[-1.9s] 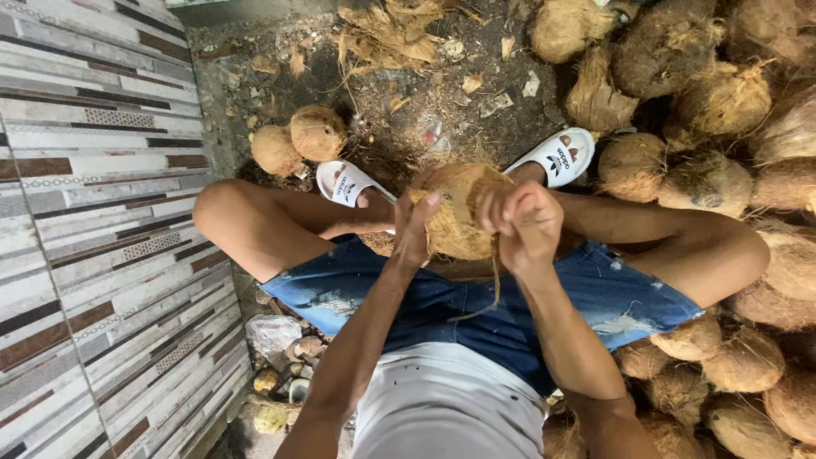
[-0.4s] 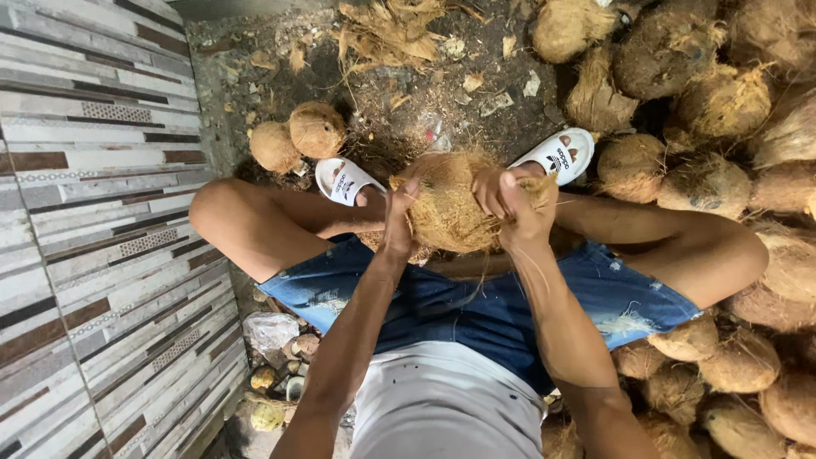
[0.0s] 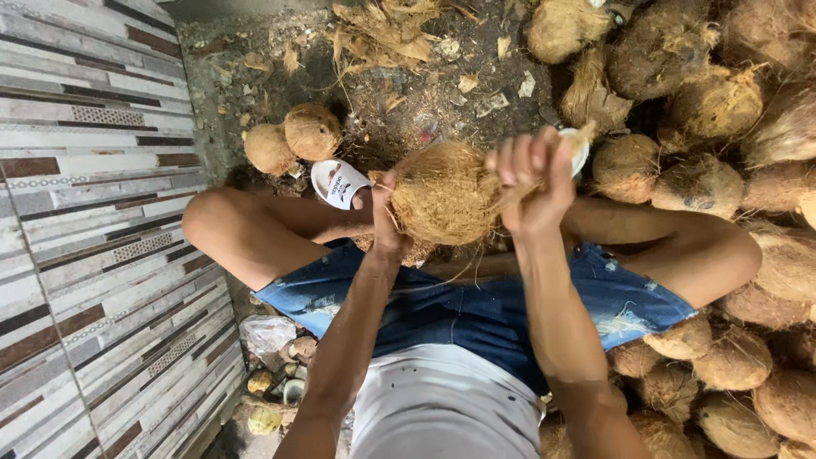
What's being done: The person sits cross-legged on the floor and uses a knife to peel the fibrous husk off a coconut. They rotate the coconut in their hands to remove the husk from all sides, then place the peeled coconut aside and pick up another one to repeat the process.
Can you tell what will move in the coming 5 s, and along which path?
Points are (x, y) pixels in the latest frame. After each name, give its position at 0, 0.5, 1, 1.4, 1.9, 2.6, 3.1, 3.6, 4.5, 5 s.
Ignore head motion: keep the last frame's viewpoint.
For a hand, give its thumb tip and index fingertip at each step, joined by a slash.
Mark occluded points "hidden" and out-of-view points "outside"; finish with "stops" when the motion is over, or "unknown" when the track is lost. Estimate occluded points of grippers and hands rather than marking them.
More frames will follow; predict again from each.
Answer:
brown fibrous coconut: (444, 194) (432, 194) (416, 182) (407, 188) (397, 185) (400, 179) (410, 190) (299, 160) (392, 189) (399, 190)
long strip of coconut husk: (546, 166) (557, 191) (561, 177) (502, 157) (522, 159) (545, 198) (535, 175) (670, 186) (502, 128) (451, 34)
left hand: (391, 177)/(411, 166) (384, 167)/(397, 155) (354, 171)/(385, 159) (342, 176)/(358, 155) (335, 172)/(362, 159) (336, 159)/(374, 151) (371, 156)/(391, 158) (235, 192)/(272, 149) (349, 181)/(347, 193) (372, 184)/(365, 177)
right hand: (573, 147)/(541, 177) (540, 169)/(488, 182) (569, 151)/(530, 162) (459, 172)/(466, 163) (467, 189)/(469, 184) (528, 182)/(492, 188) (550, 151)/(529, 185) (622, 168)/(611, 190) (471, 146)/(491, 155) (446, 61)/(456, 29)

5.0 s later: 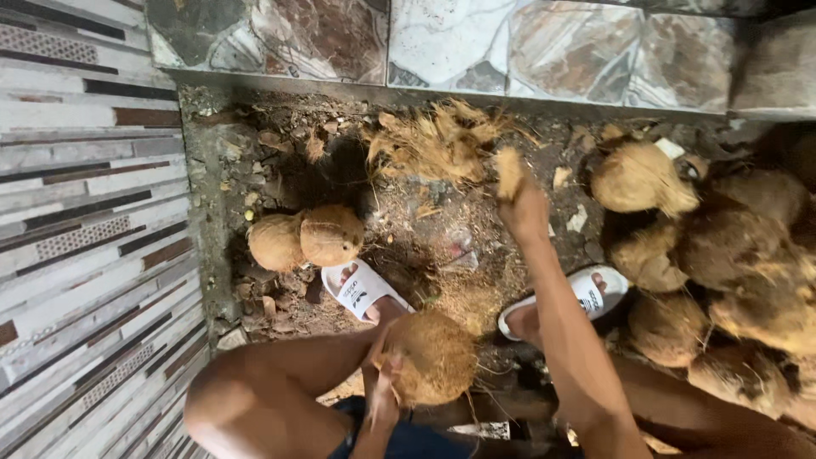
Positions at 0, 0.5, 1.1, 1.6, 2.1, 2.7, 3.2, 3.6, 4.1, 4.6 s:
brown fibrous coconut: (428, 357) (423, 330) (428, 348) (497, 400) outside outside outside outside outside outside
long strip of coconut husk: (509, 175) (425, 125) hidden hidden hidden hidden hidden hidden hidden hidden
left hand: (400, 355)/(388, 323) (399, 339)/(388, 308) (413, 363)/(391, 312) outside/(456, 458) outside/(472, 418) outside/(467, 400) (433, 414)/(453, 403) outside/(496, 457) (437, 453)/outside (439, 436)/(471, 457)
right hand: (497, 204)/(515, 168) (420, 151)/(441, 102) (483, 347)/(454, 296) (549, 383)/(511, 358) outside/(527, 422) outside/(547, 433) outside outside outside outside

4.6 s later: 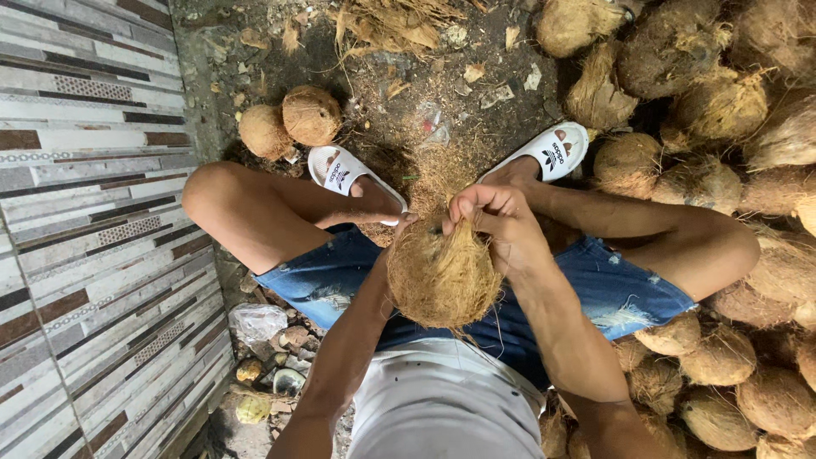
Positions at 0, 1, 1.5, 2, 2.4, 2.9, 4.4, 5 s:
brown fibrous coconut: (442, 272) (476, 208) (479, 209) (469, 213) (476, 216) (489, 213) stops
left hand: (416, 222)/(445, 236) (418, 172)/(473, 176) (418, 180)/(468, 181) (394, 196)/(450, 173) (411, 183)/(468, 186) (448, 178)/(472, 186) (457, 256)/(437, 183) (425, 178)/(454, 185)
right hand: (447, 210)/(444, 223) (469, 274)/(460, 258) (507, 254)/(481, 268) (485, 287)/(468, 266) (468, 277)/(465, 274) (523, 233)/(494, 256) (516, 225)/(496, 231) (489, 257)/(468, 258)

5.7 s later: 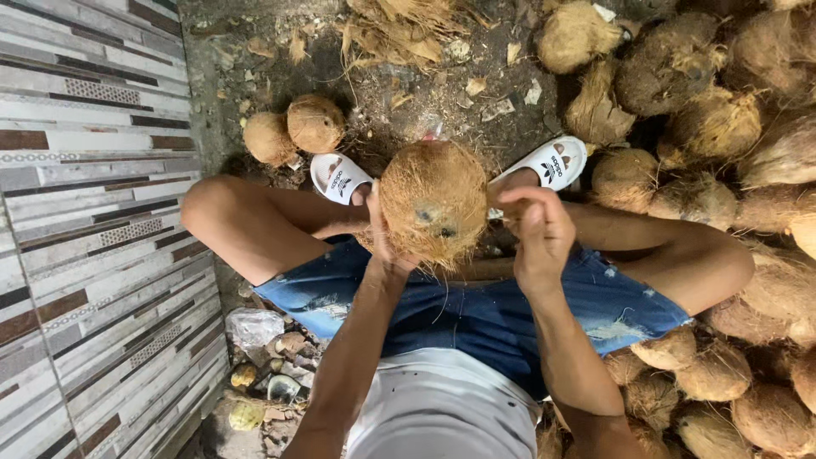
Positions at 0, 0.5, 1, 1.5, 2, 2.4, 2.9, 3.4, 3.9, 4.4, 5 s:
brown fibrous coconut: (433, 200) (402, 212) (408, 214) (412, 240) (403, 176) (421, 170) (467, 227) (445, 228) (427, 228) (430, 229) (441, 254)
small tuft of coconut husk: (514, 213) (470, 171) (448, 53) (410, 3) hidden hidden hidden hidden hidden hidden hidden
left hand: (382, 174)/(430, 175) (346, 168)/(406, 169) (367, 191)/(398, 188) (377, 216)/(375, 202) (376, 134)/(395, 132) (366, 162)/(375, 150) (325, 198)/(411, 181) (392, 213)/(429, 204) (405, 234)/(397, 197) (413, 248)/(384, 202) (406, 251)/(425, 221)
right hand: (536, 207)/(509, 201) (460, 174)/(463, 157) (446, 64)/(452, 56) (410, 32)/(408, 6) (443, 108)/(419, 99) (423, 228)/(472, 138) (529, 233)/(484, 179) (487, 224)/(472, 178) (456, 191)/(471, 173) (479, 175)/(470, 165) (482, 197)/(475, 249)

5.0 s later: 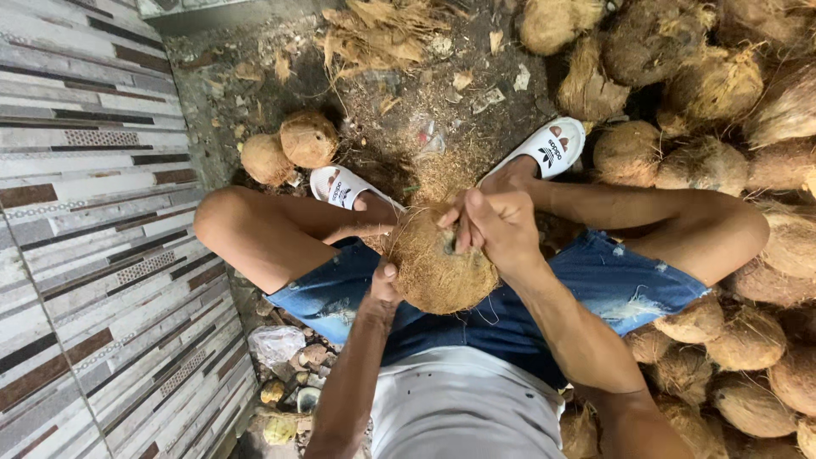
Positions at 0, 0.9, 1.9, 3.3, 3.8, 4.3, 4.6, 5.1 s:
brown fibrous coconut: (441, 260) (436, 239) (438, 232) (433, 215) (430, 211) (437, 204) (433, 201) (448, 211)
broad frayed strip of coconut husk: hidden hidden (484, 206) (520, 186) (489, 231) (556, 200) (512, 211) (543, 157)
left hand: (406, 260)/(423, 227) (380, 238)/(417, 218) (354, 248)/(389, 227) (341, 249)/(381, 222) (347, 247)/(389, 219) (375, 226)/(431, 188) (377, 215)/(438, 176) (389, 193)/(416, 183)
right hand: (472, 200)/(473, 252) (474, 145)/(470, 197) (547, 165)/(520, 221) (485, 199)/(518, 160) (458, 250)/(443, 215) (589, 185)/(543, 224) (457, 270)/(471, 191) (548, 202)/(492, 223)

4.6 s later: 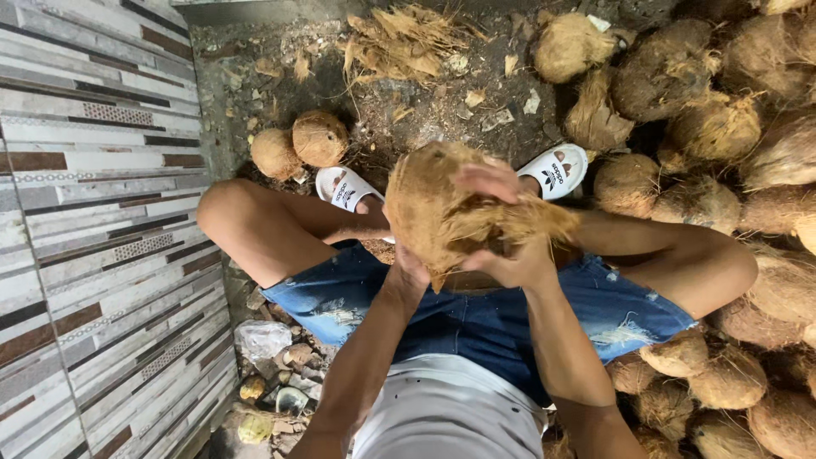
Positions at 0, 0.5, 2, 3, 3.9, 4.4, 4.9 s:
brown fibrous coconut: (441, 207) (456, 217) (461, 203) (394, 146) (405, 219) (401, 203) (419, 238)
broad frayed strip of coconut husk: (520, 222) (554, 174) (520, 206) (586, 250) (453, 150) (431, 80) outside
left hand: (386, 215)/(448, 183) (402, 193)/(426, 189) (431, 181)/(439, 179) (342, 146)/(383, 135) (342, 189)/(376, 182) (359, 199)/(389, 192) (377, 236)/(389, 227)
right hand: (462, 274)/(483, 199) (555, 218)/(498, 233) (504, 238)/(488, 254) (550, 286)/(513, 305) (450, 181)/(451, 181) (451, 114)/(446, 83) (418, 23)/outside

